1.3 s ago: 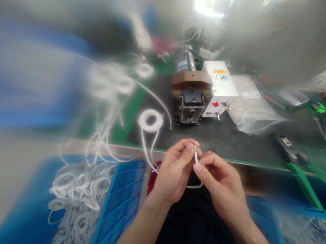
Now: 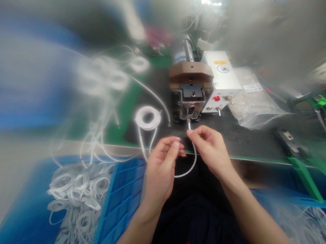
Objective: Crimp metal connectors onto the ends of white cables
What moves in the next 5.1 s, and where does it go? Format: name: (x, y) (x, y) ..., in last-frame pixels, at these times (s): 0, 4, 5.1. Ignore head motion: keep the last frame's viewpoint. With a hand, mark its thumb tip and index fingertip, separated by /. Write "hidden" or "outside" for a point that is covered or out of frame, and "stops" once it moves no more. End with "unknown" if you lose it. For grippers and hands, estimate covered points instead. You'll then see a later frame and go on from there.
left hand: (178, 143)/(178, 141) (155, 138)/(142, 128) (201, 174)/(206, 171)
right hand: (186, 130)/(191, 140) (191, 138)/(195, 146) (188, 135)/(190, 144)

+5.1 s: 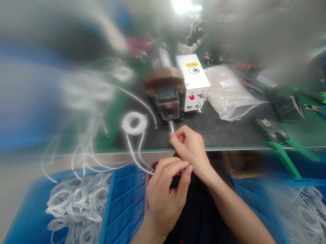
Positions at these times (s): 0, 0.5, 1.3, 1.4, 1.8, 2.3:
left hand: (185, 169)/(187, 166) (189, 170)/(198, 170) (188, 170)/(197, 170) (188, 170)/(197, 170) (191, 170)/(198, 170) (195, 170)/(197, 168)

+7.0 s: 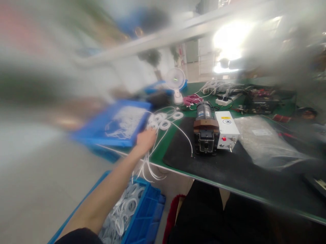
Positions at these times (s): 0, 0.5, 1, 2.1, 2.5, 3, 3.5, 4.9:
coiled white cable: (164, 125) (165, 130) (167, 134) (181, 148) (180, 149) (178, 148) (186, 149) (196, 161)
left hand: (158, 137)/(155, 133) (163, 122)/(163, 124) (179, 138)/(178, 133) (181, 184)/(178, 186) (233, 213)/(241, 212) (180, 161)/(180, 154) (176, 159)/(183, 154) (242, 213)/(239, 217)

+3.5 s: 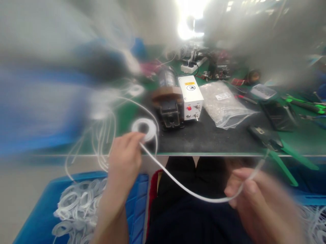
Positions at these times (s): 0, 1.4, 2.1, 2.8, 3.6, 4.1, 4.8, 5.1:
coiled white cable: (144, 131) (158, 142) stops
left hand: (138, 144)/(145, 136) (206, 178)/(204, 182) (198, 175)/(198, 171) (198, 176)/(202, 169) (197, 171)/(195, 172) (198, 174)/(196, 169) (199, 181)/(205, 182) (201, 183)/(209, 183)
right hand: (243, 179)/(235, 175) (203, 187)/(201, 201) (202, 187)/(206, 200) (202, 188)/(206, 202) (198, 189)/(200, 200) (199, 188)/(203, 200) (212, 179)/(212, 181) (210, 182)/(208, 183)

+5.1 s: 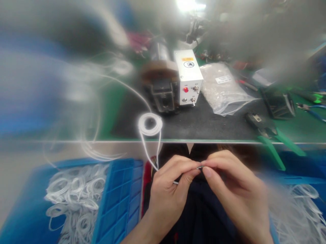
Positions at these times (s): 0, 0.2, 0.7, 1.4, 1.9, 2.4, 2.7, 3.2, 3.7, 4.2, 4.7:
left hand: (195, 169)/(203, 170) (196, 170)/(203, 172) (198, 173)/(204, 175) (197, 169)/(196, 170) (196, 170)/(198, 174) (195, 174)/(199, 179) (194, 172)/(194, 173) (192, 169)/(192, 167) (188, 158)/(189, 154) (187, 158)/(188, 160) (180, 154)/(181, 151)
right hand: (206, 169)/(203, 170) (207, 168)/(204, 172) (206, 163)/(207, 174) (210, 160)/(209, 164) (202, 162)/(203, 173) (197, 164)/(202, 172) (206, 168)/(207, 170) (199, 171)/(199, 169) (193, 175)/(192, 178) stops

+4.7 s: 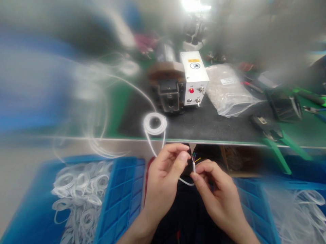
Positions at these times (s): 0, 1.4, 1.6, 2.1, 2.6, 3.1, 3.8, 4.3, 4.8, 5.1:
left hand: (185, 153)/(185, 150) (178, 165)/(187, 167) (179, 165)/(185, 168) (181, 170)/(186, 174) (181, 171)/(187, 176) (182, 171)/(187, 174) (183, 170)/(189, 169) (184, 170)/(190, 168) (185, 171)/(189, 169) (185, 173)/(191, 174)
right hand: (194, 175)/(194, 178) (194, 179)/(193, 182) (193, 180)/(192, 183) (187, 181)/(187, 189) (187, 183)/(187, 189) (187, 182)/(187, 189) (188, 179)/(189, 187) stops

